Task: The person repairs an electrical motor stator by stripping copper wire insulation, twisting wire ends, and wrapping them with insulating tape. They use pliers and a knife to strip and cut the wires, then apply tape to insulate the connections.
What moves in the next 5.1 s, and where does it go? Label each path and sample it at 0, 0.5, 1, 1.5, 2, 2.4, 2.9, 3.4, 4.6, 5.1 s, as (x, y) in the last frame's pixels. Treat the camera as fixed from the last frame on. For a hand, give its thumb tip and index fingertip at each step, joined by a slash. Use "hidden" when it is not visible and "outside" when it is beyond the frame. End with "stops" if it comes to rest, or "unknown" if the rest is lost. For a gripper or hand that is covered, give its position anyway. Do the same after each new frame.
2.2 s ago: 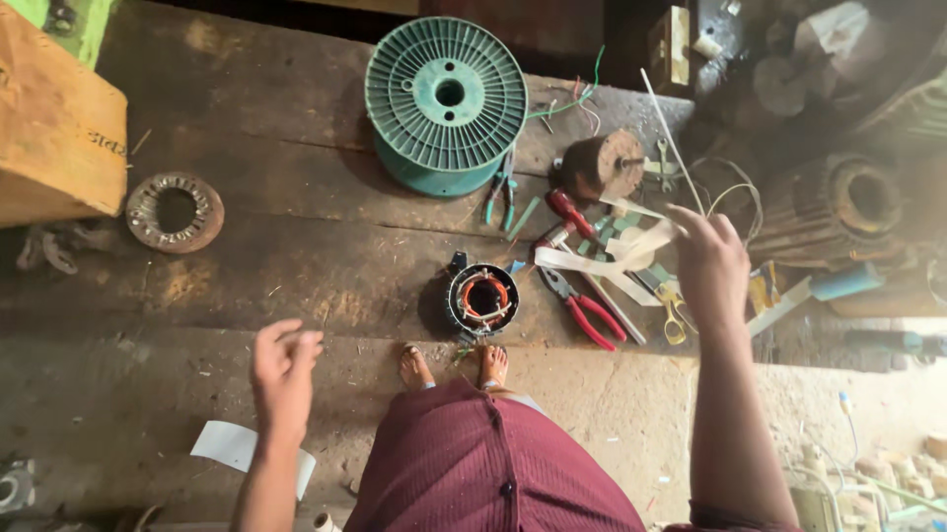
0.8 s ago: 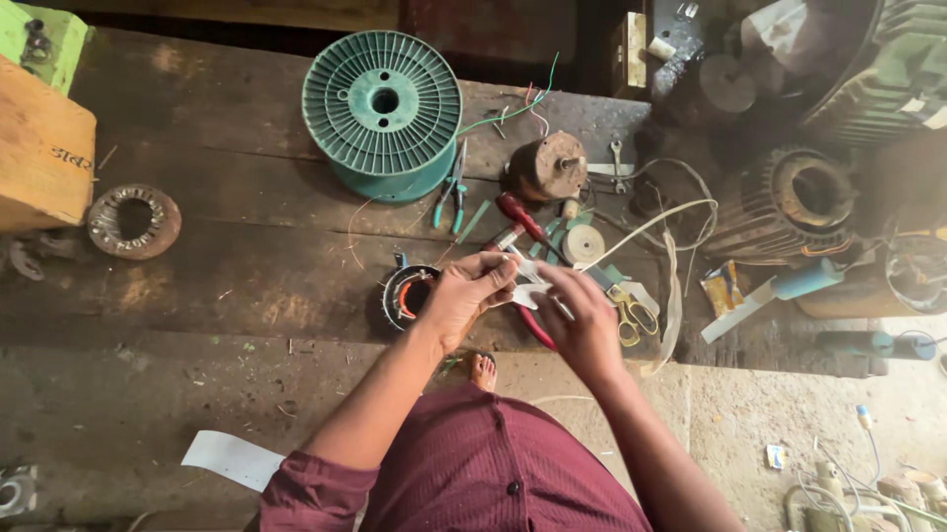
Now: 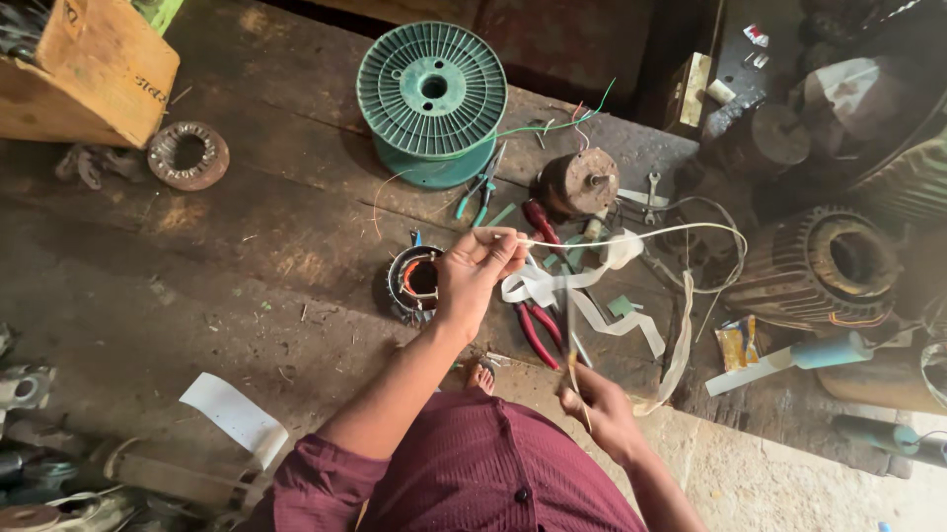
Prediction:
brass-handled scissors: (571, 352) (540, 315) (543, 334) (556, 341) (562, 360) (594, 323) (586, 318) stops
long thin white insulating sleeve: (707, 225) (709, 218) (685, 198) stops
white cloth tape roll with loose tail: (617, 254) (599, 275) stops
short insulating sleeve piece: hidden hidden (522, 248) (511, 289) (505, 302) hidden hidden hidden (474, 286) (472, 289)
left hand: (509, 243)/(514, 240) (515, 252)/(517, 248) (509, 251)/(513, 249) (515, 295)/(516, 285) (504, 306)/(502, 306) (497, 328)/(497, 326) (400, 333)/(397, 318) (418, 341)/(417, 338) (429, 308)/(429, 299) (431, 308)/(432, 298)
right hand: (563, 396)/(559, 390) (525, 360)/(524, 363) (528, 376)/(536, 384) (545, 396)/(564, 386) (560, 407)/(584, 407) (613, 337)/(613, 315) (498, 357)/(497, 341) (430, 333)/(426, 312) (471, 298)/(465, 301) (470, 300)/(466, 305)

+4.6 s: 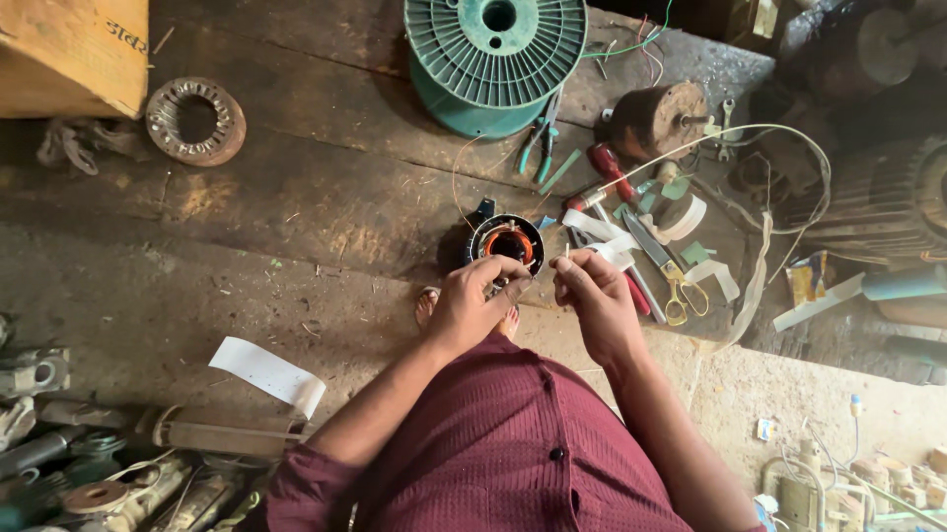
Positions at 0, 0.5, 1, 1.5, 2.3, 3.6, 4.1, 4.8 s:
short insulating sleeve piece: (567, 251) (563, 254) (548, 270) (562, 261) (587, 249) (586, 248) (581, 257) (543, 276)
left hand: (525, 283)/(522, 272) (532, 286)/(528, 272) (534, 288)/(529, 274) (531, 290)/(527, 280) (550, 286)/(548, 274) (550, 288)/(550, 276) (551, 286)/(548, 274) (533, 283)/(527, 256)
right hand: (566, 265)/(555, 268) (562, 268)/(556, 272) (546, 284)/(541, 278) (563, 272)/(562, 272) (591, 259)/(595, 224) (591, 253)/(596, 228) (581, 269)/(600, 230) (550, 283)/(569, 249)

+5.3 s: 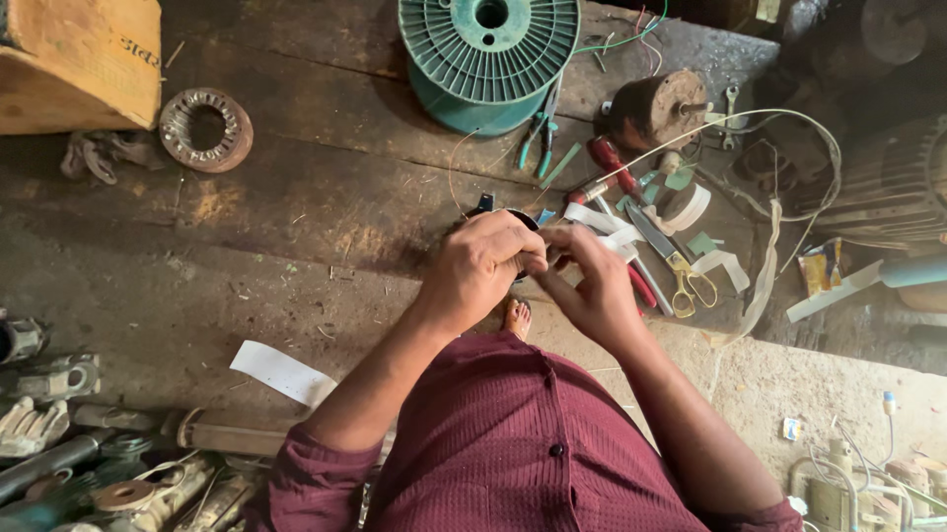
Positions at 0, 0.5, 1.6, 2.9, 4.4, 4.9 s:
short insulating sleeve piece: hidden hidden (595, 219) (592, 206) (571, 212) (559, 204)
left hand: (532, 252)/(537, 250) (523, 265)/(519, 261) (540, 210)/(528, 207) (557, 229)/(553, 219) (561, 232)/(553, 218) (539, 230)/(546, 183)
right hand: (532, 271)/(542, 240) (525, 283)/(520, 259) (598, 232)/(603, 221) (603, 207)/(611, 170) (572, 225)/(592, 183) (564, 206)/(599, 162)

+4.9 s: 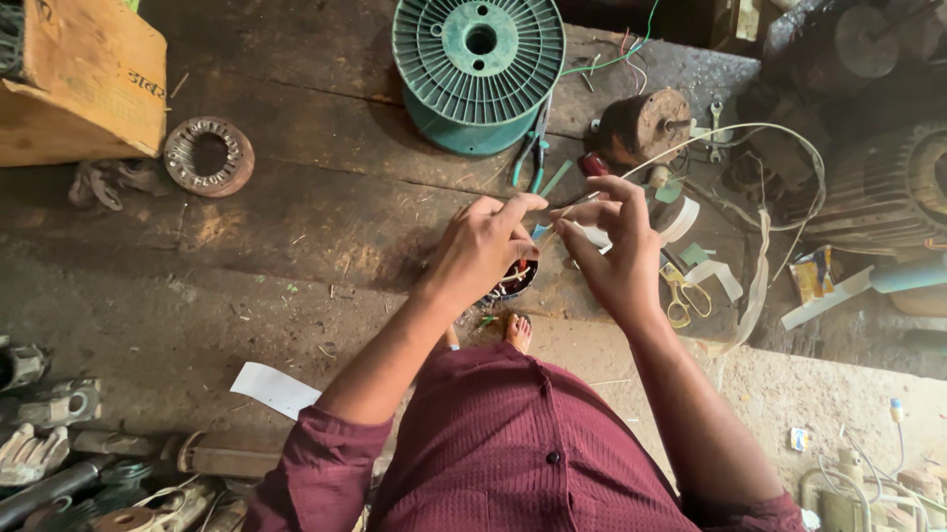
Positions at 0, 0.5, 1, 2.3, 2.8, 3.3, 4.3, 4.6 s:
brass-handled scissors: (676, 282) (676, 282) (676, 282) (688, 302) (702, 296) (690, 297) (665, 306) (678, 330)
long thin white insulating sleeve: (784, 130) (784, 130) (784, 130) (794, 137) (794, 130) (807, 192) (797, 130) (797, 130)
short insulating sleeve piece: hidden hidden hidden hidden hidden hidden (630, 221) (621, 263)
left hand: (538, 247)/(544, 202) (544, 191)/(531, 181) (533, 182)/(521, 178) (606, 198)/(603, 190) (620, 189)/(615, 186) (637, 234)/(643, 210) (616, 225)/(623, 217) (629, 269)/(632, 257)
right hand: (562, 223)/(593, 181) (520, 240)/(524, 215) (539, 224)/(534, 200) (661, 339)/(657, 342) (664, 337)/(658, 336) (651, 329)/(646, 331) (633, 346)/(625, 348) (667, 371)/(659, 359)

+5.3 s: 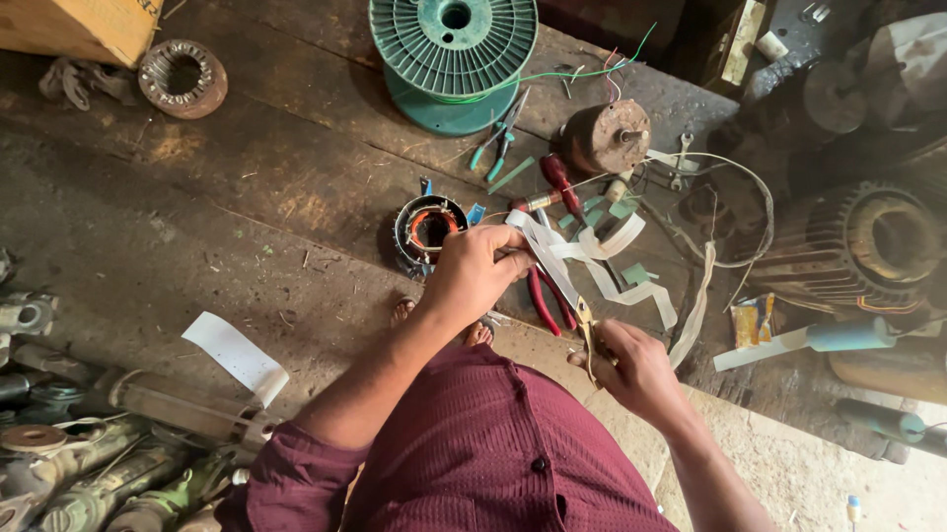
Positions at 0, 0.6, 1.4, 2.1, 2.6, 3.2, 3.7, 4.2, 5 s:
brass-handled scissors: (579, 307) (512, 197) stops
short insulating sleeve piece: (525, 267) (514, 293) (483, 217) (509, 208) (539, 197) (531, 196) (504, 215) hidden hidden
left hand: (533, 256)/(529, 247) (521, 288)/(516, 286) (466, 217)/(471, 208) (482, 198)/(497, 196) (480, 207)/(486, 200) (475, 213)/(479, 209) (486, 222)/(488, 200) (479, 224)/(504, 176) (432, 134)/(441, 93)
right hand: (580, 356)/(598, 351) (552, 309)/(548, 287) (492, 228)/(488, 230) (639, 220)/(631, 212) (547, 202)/(559, 175) (536, 203)/(550, 184) (522, 223)/(530, 197) (511, 226)/(550, 161) (492, 203)/(490, 184)

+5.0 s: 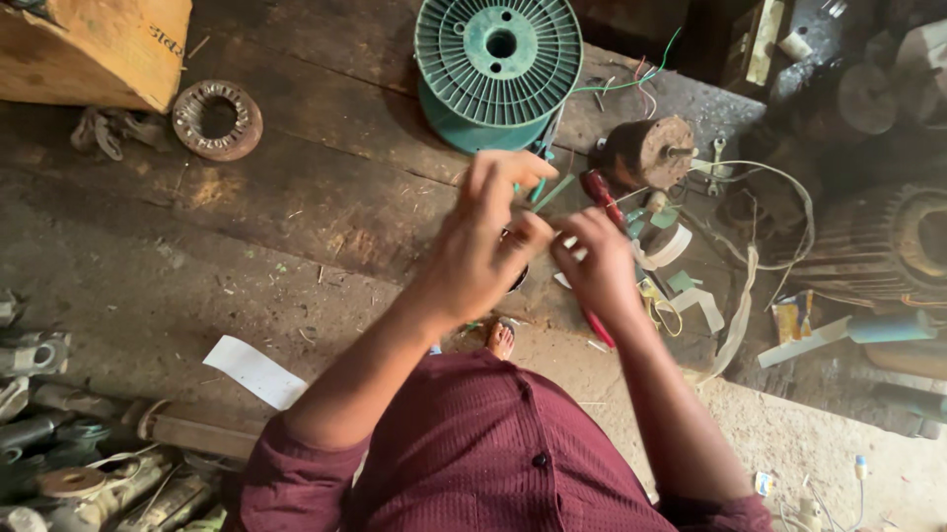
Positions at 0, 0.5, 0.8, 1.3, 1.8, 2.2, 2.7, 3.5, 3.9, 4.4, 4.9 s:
short insulating sleeve piece: hidden hidden hidden hidden hidden (554, 252) (627, 249) (579, 257) (539, 265) hidden hidden
left hand: (552, 227)/(542, 171) (519, 233)/(525, 181) (509, 229)/(521, 179) (472, 236)/(474, 210) (511, 263)/(497, 272) (510, 263)/(524, 250) (535, 281)/(527, 270) (540, 294)/(530, 283) (536, 281)/(509, 244) (530, 266)/(519, 221) (413, 219)/(413, 218)
right hand: (553, 246)/(551, 227) (507, 250)/(510, 227) (503, 249)/(505, 236) (548, 318)/(545, 305) (504, 275)/(507, 263) (563, 267)/(565, 255) (611, 260)/(614, 237) (578, 273)/(584, 236) (551, 284)/(575, 230) (522, 263)/(550, 219) (483, 260)/(470, 238)

